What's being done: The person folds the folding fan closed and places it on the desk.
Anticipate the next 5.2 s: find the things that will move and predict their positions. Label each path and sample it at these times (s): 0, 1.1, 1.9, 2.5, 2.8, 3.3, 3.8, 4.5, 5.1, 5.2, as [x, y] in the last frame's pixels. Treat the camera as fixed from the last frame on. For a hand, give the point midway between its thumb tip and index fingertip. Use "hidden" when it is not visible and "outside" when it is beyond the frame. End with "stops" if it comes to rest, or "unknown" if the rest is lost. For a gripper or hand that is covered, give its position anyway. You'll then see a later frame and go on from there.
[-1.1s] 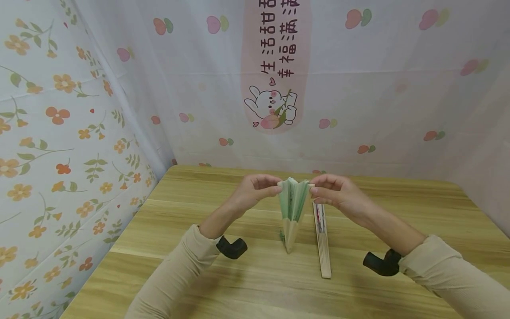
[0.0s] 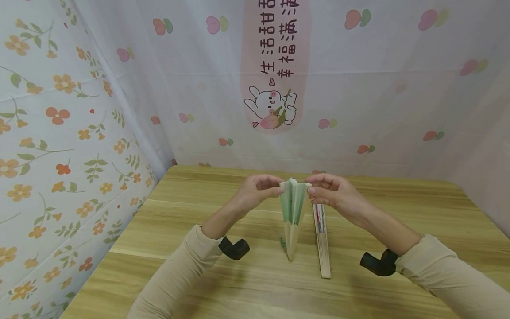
green folding fan with tassel: [292, 218] [293, 222] [290, 221] [290, 221] [288, 220] [288, 225] [286, 226] [287, 229] stops
right hand: [310, 187] [308, 190] [312, 191] [310, 193] [310, 194] [309, 199] [310, 201] [309, 199] stops

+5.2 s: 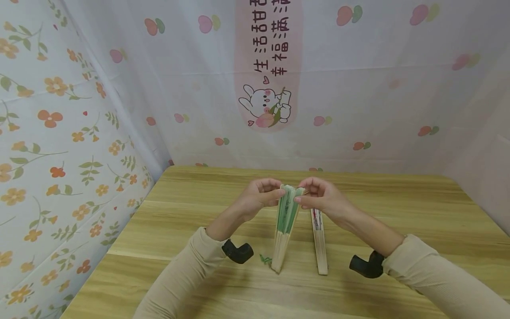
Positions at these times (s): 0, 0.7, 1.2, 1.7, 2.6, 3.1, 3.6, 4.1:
green folding fan with tassel: [284, 229] [284, 229] [283, 227] [281, 224] [280, 221] [278, 222] [274, 223] [272, 225]
left hand: [287, 192] [287, 191] [286, 190] [282, 185] [280, 180] [276, 181] [272, 185] [270, 188]
right hand: [300, 196] [299, 194] [297, 191] [290, 186] [285, 180] [281, 183] [279, 187] [278, 190]

